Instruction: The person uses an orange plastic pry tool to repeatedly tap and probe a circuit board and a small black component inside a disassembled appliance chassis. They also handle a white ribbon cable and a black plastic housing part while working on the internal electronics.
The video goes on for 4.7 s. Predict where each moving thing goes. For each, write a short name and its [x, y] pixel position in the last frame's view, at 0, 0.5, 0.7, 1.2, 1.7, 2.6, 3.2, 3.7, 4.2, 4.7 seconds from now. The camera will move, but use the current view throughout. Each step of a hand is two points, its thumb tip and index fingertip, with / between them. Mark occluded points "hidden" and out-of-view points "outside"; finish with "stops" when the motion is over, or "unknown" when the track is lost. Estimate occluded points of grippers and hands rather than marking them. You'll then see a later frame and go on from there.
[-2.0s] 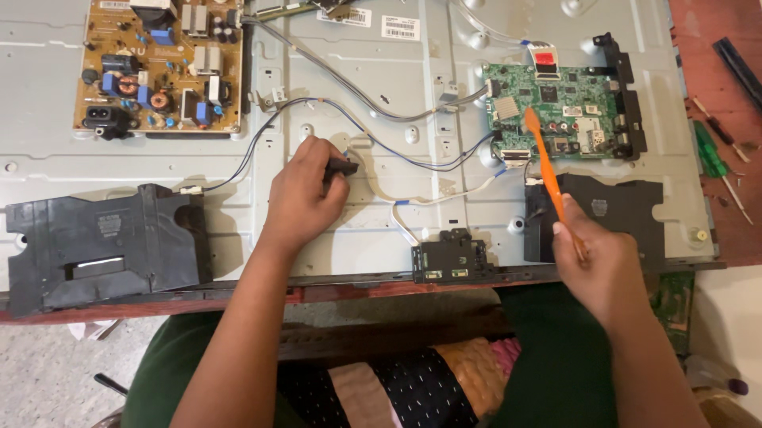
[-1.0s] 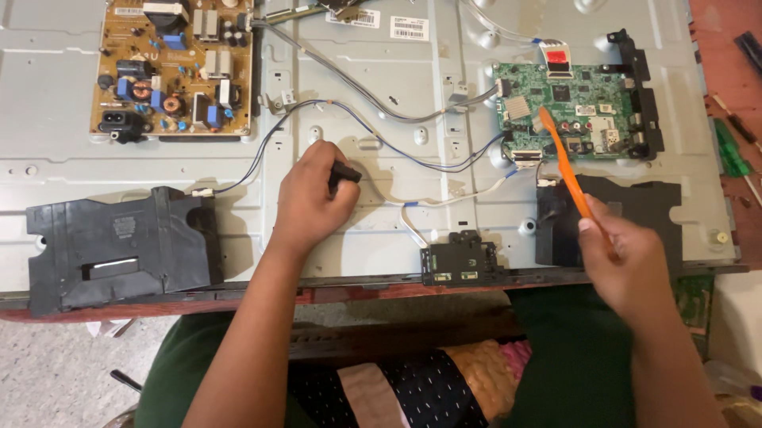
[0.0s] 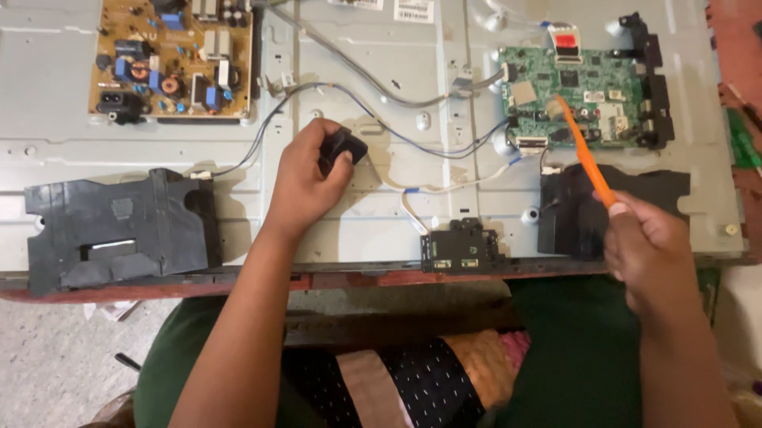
orange toothbrush: [589, 164] [604, 169] [562, 168] [585, 187] [609, 185] [575, 171] [568, 166] [562, 177] [574, 172] [582, 169]
left hand: [347, 157]/[338, 141] [345, 161]/[343, 146] [343, 164]/[343, 151] [336, 163]/[340, 148] [333, 163]/[334, 146] [339, 158]/[335, 142] stops
right hand: [612, 210]/[591, 201] [614, 206]/[609, 205] [567, 214]/[566, 197] [577, 218]/[581, 219] [611, 221]/[612, 212] [589, 215]/[575, 207] [566, 214]/[575, 208] [561, 223]/[566, 215] [573, 217]/[576, 210] [587, 213]/[589, 192]

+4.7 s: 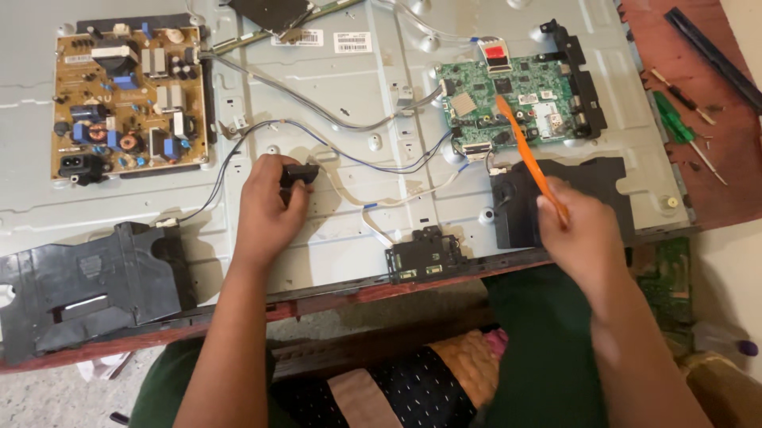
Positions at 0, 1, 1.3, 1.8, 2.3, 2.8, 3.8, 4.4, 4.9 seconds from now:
orange toothbrush: [530, 162] [539, 150] [540, 161] [562, 180] [546, 154] [561, 183] [528, 187] [511, 176] [444, 236]
small black button module: [300, 174] [300, 172] [300, 172] [296, 169] [301, 172] [302, 173] [299, 179] [282, 164] [265, 160]
left hand: [298, 182]/[295, 169] [299, 181]/[295, 170] [298, 181]/[293, 168] [296, 179]/[292, 168] [298, 183]/[295, 170] [301, 181]/[293, 170] [301, 183]/[291, 171] [282, 170]/[265, 143] [256, 165]/[239, 141]
right hand: [541, 201]/[541, 181] [545, 184]/[546, 160] [547, 197]/[550, 172] [572, 214]/[578, 189] [552, 188]/[555, 165] [568, 222]/[570, 213] [535, 220]/[536, 201] [526, 226]/[528, 204] [485, 264]/[474, 246]

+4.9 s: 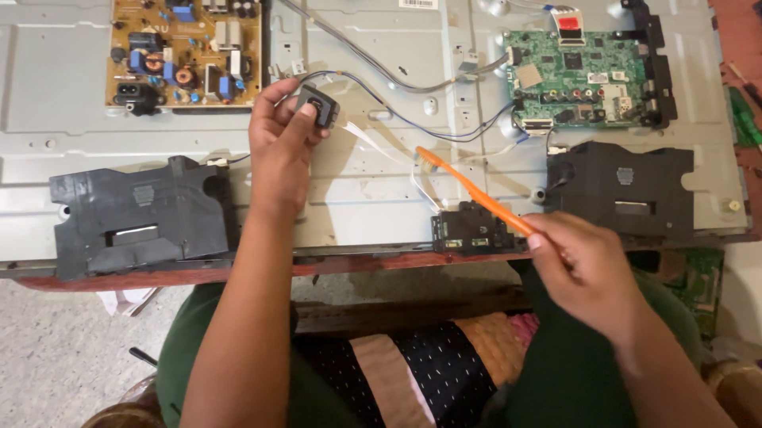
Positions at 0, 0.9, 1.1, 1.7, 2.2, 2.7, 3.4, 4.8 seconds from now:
orange toothbrush: [491, 206] [516, 204] [492, 205] [524, 199] [535, 202] [532, 201] [510, 197] [527, 189]
left hand: [307, 110]/[292, 83] [295, 105]/[273, 77] [293, 102]/[272, 73] [294, 89]/[265, 63] [293, 93]/[257, 75] [289, 97]/[250, 80] [291, 92]/[251, 79] [287, 90]/[238, 71]
right hand: [532, 238]/[521, 219] [530, 263]/[536, 249] [497, 269]/[509, 238] [533, 257]/[545, 233] [552, 270]/[555, 234] [547, 265]/[557, 235] [517, 263]/[525, 229] [531, 253]/[539, 227]

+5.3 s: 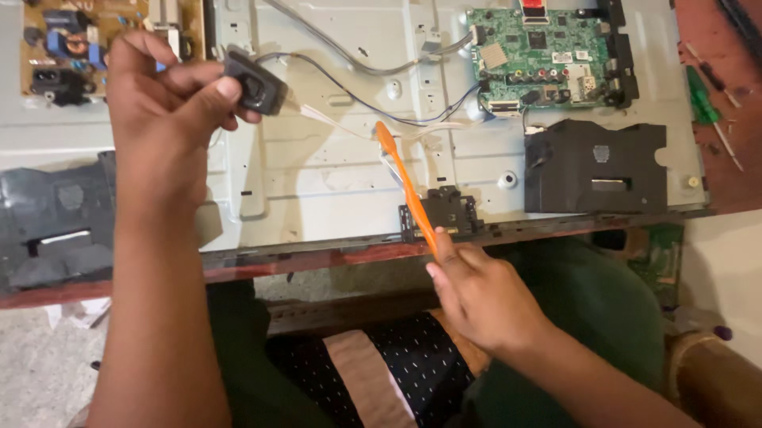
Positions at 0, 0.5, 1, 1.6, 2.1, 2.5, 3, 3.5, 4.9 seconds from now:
orange toothbrush: [411, 196] [535, 168] [486, 173] [484, 174] [457, 183] [504, 172] [500, 179] [447, 201] [523, 175]
small black button module: [255, 84] [259, 91] [263, 108] [268, 109] [270, 107] [268, 101] [270, 121] [266, 110] [256, 109]
left hand: [226, 85]/[173, 64] [228, 91]/[174, 68] [237, 111]/[194, 96] [233, 105]/[195, 89] [235, 102]/[204, 93] [231, 97]/[196, 88] [235, 117]/[199, 105] [232, 106]/[193, 105] [214, 115]/[173, 108]
right hand: [434, 275]/[438, 229] [537, 219]/[546, 203] [484, 236]/[490, 232] [494, 227]/[503, 238] [473, 239]/[480, 250] [513, 229]/[518, 242] [501, 234]/[519, 251] [462, 267]/[463, 246] [524, 227]/[535, 229]

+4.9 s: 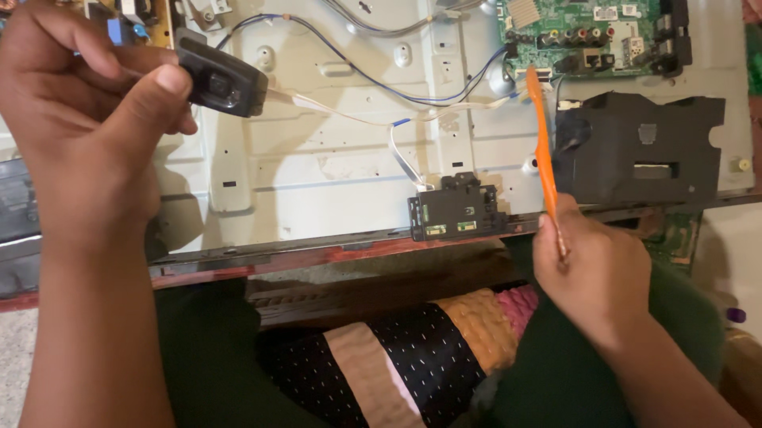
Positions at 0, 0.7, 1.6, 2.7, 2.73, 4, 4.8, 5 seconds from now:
orange toothbrush: [545, 160] [496, 176] [445, 186] [480, 173] [480, 173] [470, 184] [454, 182] [453, 180]
small black button module: [221, 80] [216, 81] [186, 82] [212, 72] [212, 75] [227, 73] [212, 63] [209, 72]
left hand: [166, 87]/[107, 78] [172, 82]/[116, 73] [181, 59]/[111, 43] [180, 56]/[105, 46] [181, 57]/[107, 47] [206, 59]/[160, 62] [189, 56]/[132, 50] [192, 59]/[133, 52]
right hand: [543, 221]/[555, 223] [511, 236]/[515, 219] [469, 252]/[476, 242] [480, 247]/[493, 225] [480, 248]/[494, 230] [493, 256]/[497, 236] [471, 257]/[481, 217] [474, 260]/[483, 225]

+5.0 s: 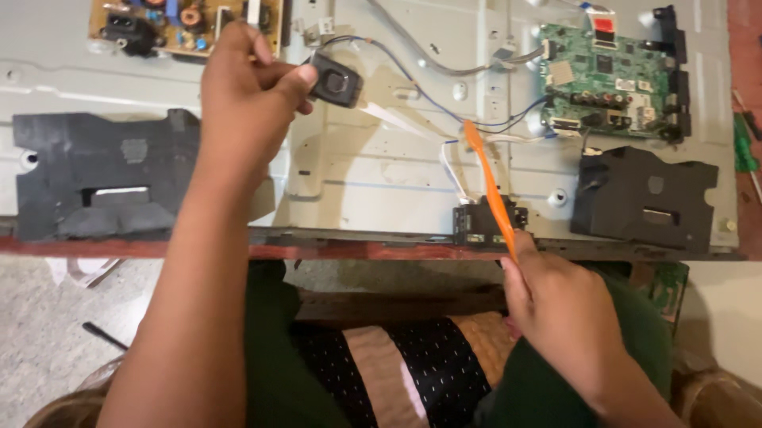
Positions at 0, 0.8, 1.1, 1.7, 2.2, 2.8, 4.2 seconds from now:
orange toothbrush: [495, 197] [520, 198] [482, 197] [545, 198] [539, 198] [512, 204] [538, 202]
small black button module: [336, 81] [340, 80] [338, 80] [332, 106] [338, 98] stops
white ribbon cable: [450, 141] [450, 141] [450, 141] [450, 141] [450, 141] [459, 154] [466, 150]
left hand: [306, 70]/[267, 58] [311, 70]/[266, 63] [307, 72]/[261, 70] [310, 97]/[278, 88] [378, 155]/[382, 107] [450, 159]/[447, 156] [456, 154]/[447, 158]
right hand: [507, 266]/[516, 238] [516, 259]/[529, 255] [484, 266]/[500, 271] [535, 257]/[554, 267] [530, 262]/[548, 267] [502, 261]/[516, 248] [537, 254]/[550, 261]

